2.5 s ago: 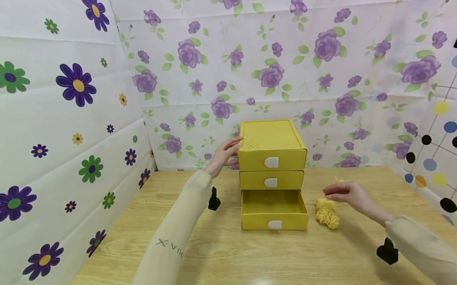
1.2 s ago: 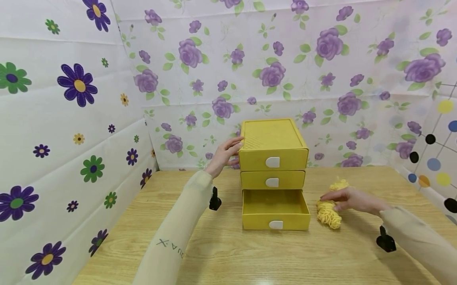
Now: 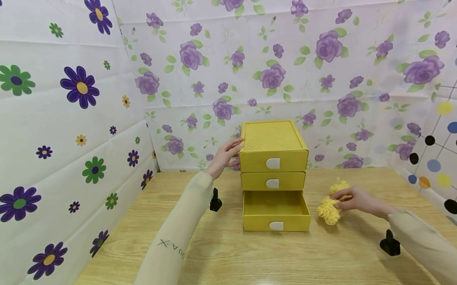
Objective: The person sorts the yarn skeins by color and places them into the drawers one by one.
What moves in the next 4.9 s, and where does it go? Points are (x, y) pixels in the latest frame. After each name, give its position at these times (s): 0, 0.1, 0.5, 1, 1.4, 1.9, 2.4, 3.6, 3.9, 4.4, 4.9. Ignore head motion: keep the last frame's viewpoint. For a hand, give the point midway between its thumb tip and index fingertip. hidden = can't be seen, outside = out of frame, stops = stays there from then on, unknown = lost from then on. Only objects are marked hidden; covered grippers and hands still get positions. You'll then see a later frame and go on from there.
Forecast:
oblong yellow yarn skein: (329, 211) (329, 208) (329, 200) (326, 196) (314, 196) (296, 193) (279, 193) (260, 205) (263, 210) stops
right hand: (327, 200) (328, 198) (330, 192) (328, 188) (317, 188) (298, 187) (282, 188) (264, 196) (264, 196) (274, 190) (291, 184)

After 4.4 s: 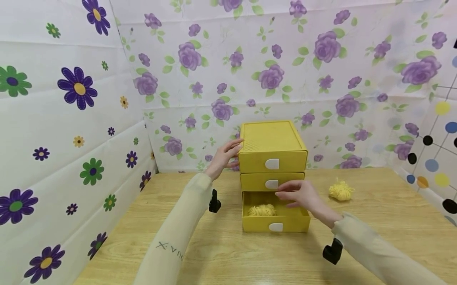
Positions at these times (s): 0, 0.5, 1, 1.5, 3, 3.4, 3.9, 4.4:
right hand: (274, 191) (291, 184) (306, 178) (322, 173) (335, 185) stops

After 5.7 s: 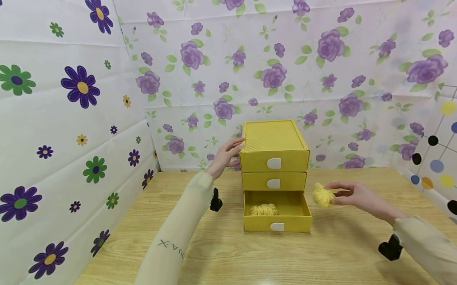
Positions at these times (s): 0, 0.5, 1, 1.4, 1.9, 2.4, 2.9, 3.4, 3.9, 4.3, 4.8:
round yellow yarn skein: (323, 196) (301, 200) (292, 203) (291, 207) (291, 207) (291, 207) (291, 207) (291, 207) (291, 207) (291, 207) hidden
yellow drawer with white tab: (277, 215) (277, 215) (277, 215) (277, 215) (277, 215) (277, 215) (277, 215) (277, 215) (277, 211) (276, 205) (274, 201)
right hand: (323, 192) (303, 195) (293, 198) (292, 197) (291, 198) (284, 213) (280, 222) (278, 223) (277, 218) (276, 210) (274, 203)

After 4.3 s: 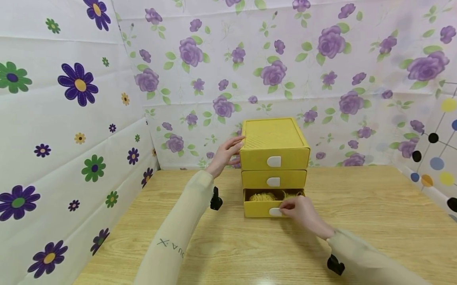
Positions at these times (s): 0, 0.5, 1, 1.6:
right hand: (276, 208) (274, 201) (273, 198) unknown

